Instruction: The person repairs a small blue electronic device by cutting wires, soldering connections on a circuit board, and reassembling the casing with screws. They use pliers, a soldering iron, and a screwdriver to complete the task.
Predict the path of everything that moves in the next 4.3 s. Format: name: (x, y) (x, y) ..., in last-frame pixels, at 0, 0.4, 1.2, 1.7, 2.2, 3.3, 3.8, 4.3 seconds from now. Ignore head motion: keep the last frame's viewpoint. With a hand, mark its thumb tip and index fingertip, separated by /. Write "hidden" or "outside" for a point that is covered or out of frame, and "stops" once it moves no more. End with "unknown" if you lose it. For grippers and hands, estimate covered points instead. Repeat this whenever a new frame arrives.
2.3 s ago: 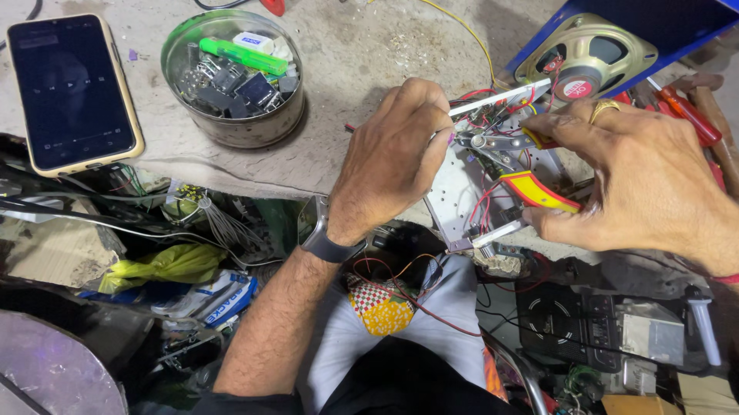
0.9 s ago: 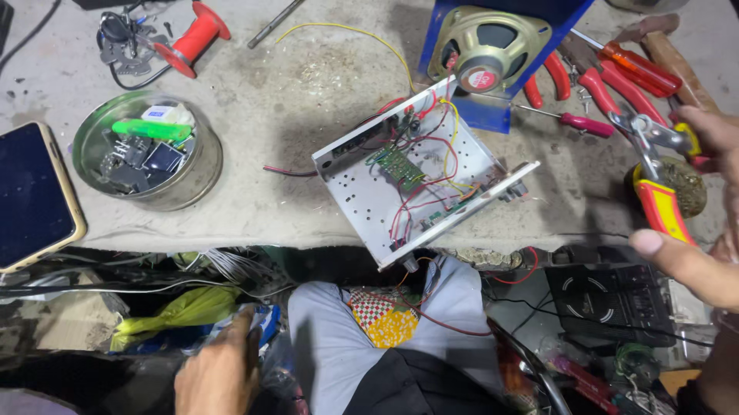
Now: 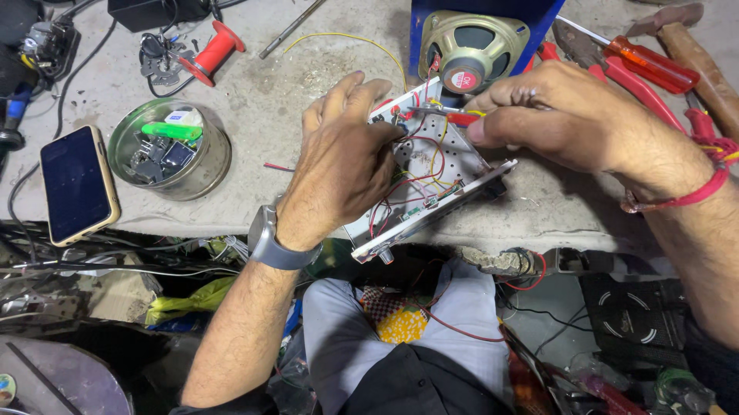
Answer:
red and yellow wire cutters: (450, 115) (439, 121) (437, 125) (456, 132) (455, 144) (479, 140) (486, 142) (486, 142)
white metal chassis with circuit board: (425, 175) (428, 176) (420, 177) (414, 179) (403, 183) (429, 183) stops
left hand: (386, 150)/(393, 141) (395, 136)/(399, 130) (399, 130)/(394, 123) (393, 124)/(388, 127) (394, 124)/(409, 120) (425, 112)/(423, 110) stops
right hand: (478, 130)/(487, 137) (463, 132)/(470, 147) (466, 142)/(453, 130) (469, 164)/(465, 127) (467, 183)/(461, 110) (505, 181)/(488, 111) (509, 185)/(479, 114) (510, 181)/(485, 116)

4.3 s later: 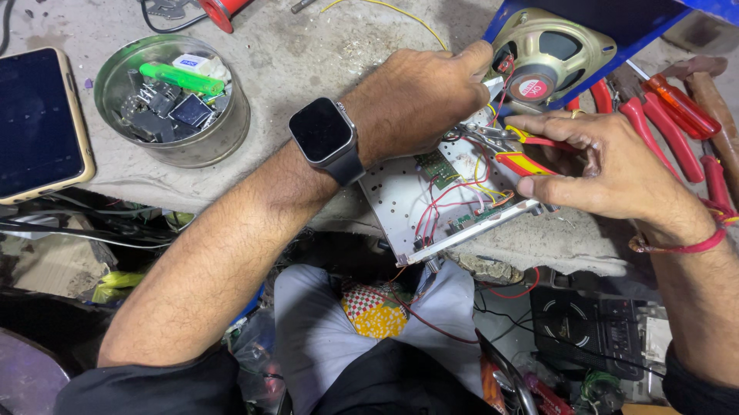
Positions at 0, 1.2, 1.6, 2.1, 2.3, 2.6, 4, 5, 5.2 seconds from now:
red and yellow wire cutters: (508, 150) (509, 137) (506, 138) (507, 140) (508, 137) (513, 138) (702, 124) stops
white metal chassis with circuit board: (446, 184) (440, 172) (440, 174) (440, 174) (442, 173) (443, 173) (460, 175) (465, 177) (488, 191)
left hand: (453, 109)/(457, 108) (449, 97)/(455, 87) (449, 95)/(454, 87) (444, 95)/(452, 91) (447, 94)/(452, 88) (449, 87)/(455, 83) (438, 107)/(453, 103) (441, 126)/(437, 120) (461, 139)/(463, 125)
right hand: (527, 193)/(511, 123) (519, 184)/(529, 87) (521, 185)/(526, 92) (524, 183)/(530, 98) (523, 182)/(535, 101) (526, 183)/(529, 106) (539, 185)/(563, 141) (383, 317)/(429, 257) (442, 289)/(488, 265)

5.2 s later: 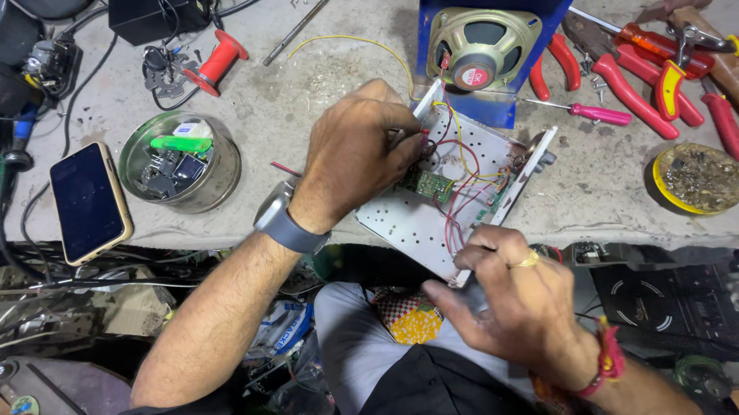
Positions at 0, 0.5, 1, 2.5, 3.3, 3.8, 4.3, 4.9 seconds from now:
white metal chassis with circuit board: (453, 184) (476, 184) (487, 188) (488, 192) (492, 188) (487, 189) (494, 188) (497, 192)
grey-handled soldering iron: hidden hidden outside outside outside (698, 242) (627, 195) (552, 164)
left hand: (419, 141)/(417, 128) (445, 125)/(454, 112) (433, 129)/(456, 136) (439, 134)/(431, 128) (442, 131)/(435, 125) (446, 131)/(439, 128) stops
right hand: (427, 286)/(464, 256) (517, 277)/(536, 250) (532, 296)/(543, 243) outside outside outside (700, 219)/(713, 219) (600, 154)/(633, 166)

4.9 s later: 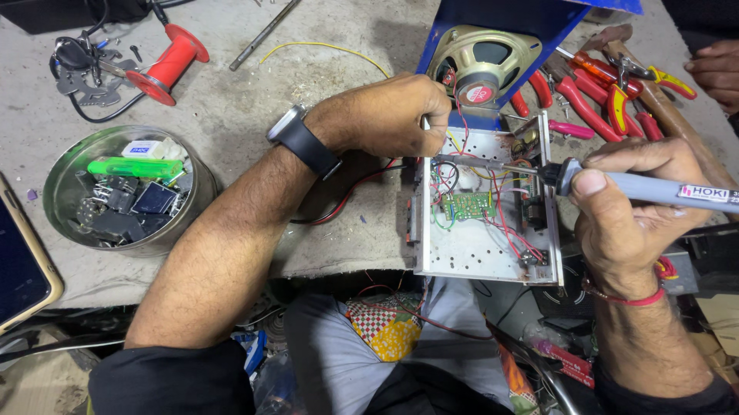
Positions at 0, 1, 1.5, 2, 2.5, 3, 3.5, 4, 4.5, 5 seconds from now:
white metal chassis with circuit board: (485, 202) (485, 202) (485, 200) (444, 209) (468, 209) (476, 205) (479, 204) (461, 203) (447, 199) (456, 194)
grey-handled soldering iron: (577, 179) (577, 187) (653, 232) outside (690, 267) (678, 255) (688, 255) hidden hidden hidden
red and black power lead: (344, 199) (344, 199) (344, 199) (344, 199) (344, 199) (344, 199) (344, 199) (330, 211) (354, 199) (361, 150)
left hand: (434, 144)/(428, 140) (431, 145)/(428, 141) (428, 145)/(421, 141) (400, 152)/(406, 145) (415, 151)/(411, 144) (417, 152)/(412, 147) (422, 144)/(424, 139) (389, 169)/(393, 147) (357, 159)/(357, 147) (323, 157)/(329, 138)
right hand: (593, 167)/(614, 176) (591, 180)/(602, 180) (678, 252)/(672, 247) outside (708, 251)/(688, 254) (635, 271)/(622, 277) (540, 129)/(544, 118) (512, 134)/(518, 116) (508, 132)/(512, 118) (514, 126)/(515, 115)

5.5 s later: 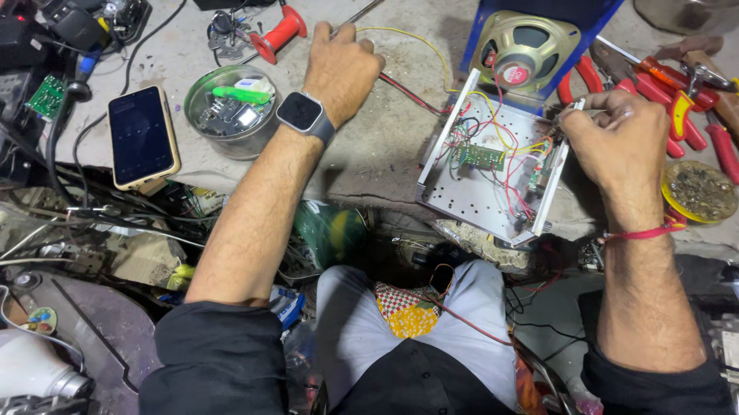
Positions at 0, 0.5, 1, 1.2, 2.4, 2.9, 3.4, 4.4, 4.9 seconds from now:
red and yellow wire cutters: (686, 96) hidden hidden hidden hidden hidden hidden (408, 346) (408, 352)
red and black power lead: (404, 92) (388, 112) (388, 112) (388, 112) (388, 112) hidden hidden hidden hidden
left hand: (379, 54)/(386, 53) (315, 154)/(291, 172) (293, 245)/(265, 226) (302, 245)/(261, 212) (327, 273)/(293, 231) (287, 307)/(255, 282) (281, 374)/(268, 373) outside outside
right hand: (572, 113)/(582, 109) (636, 239)/(631, 237) (565, 287)/(555, 299) (565, 281)/(556, 292) (668, 123)/outside unknown

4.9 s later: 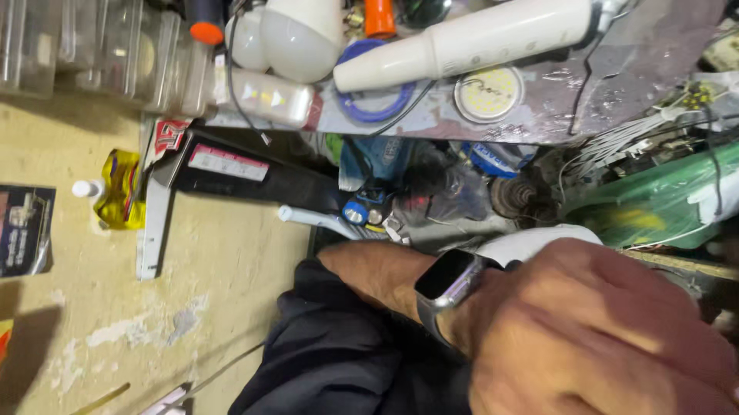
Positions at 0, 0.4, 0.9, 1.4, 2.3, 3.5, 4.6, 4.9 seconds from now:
red and yellow wire cutters: (587, 387) (571, 378) (553, 369) outside outside outside outside (642, 408)
white cable: (689, 243) (689, 243) (689, 243) (689, 243) (689, 243) (689, 243) (680, 262) (613, 264)
left hand: (623, 408)/outside (555, 388)/(606, 372) (580, 346)/(540, 321) (585, 351)/(589, 342) outside outside (709, 231)/(720, 209) (682, 229)/(678, 212)
right hand: (566, 353)/(576, 296) (523, 321)/(527, 273) (518, 386)/(555, 344) outside/(570, 406) outside outside/(594, 406) outside/(596, 390) outside/(645, 363)

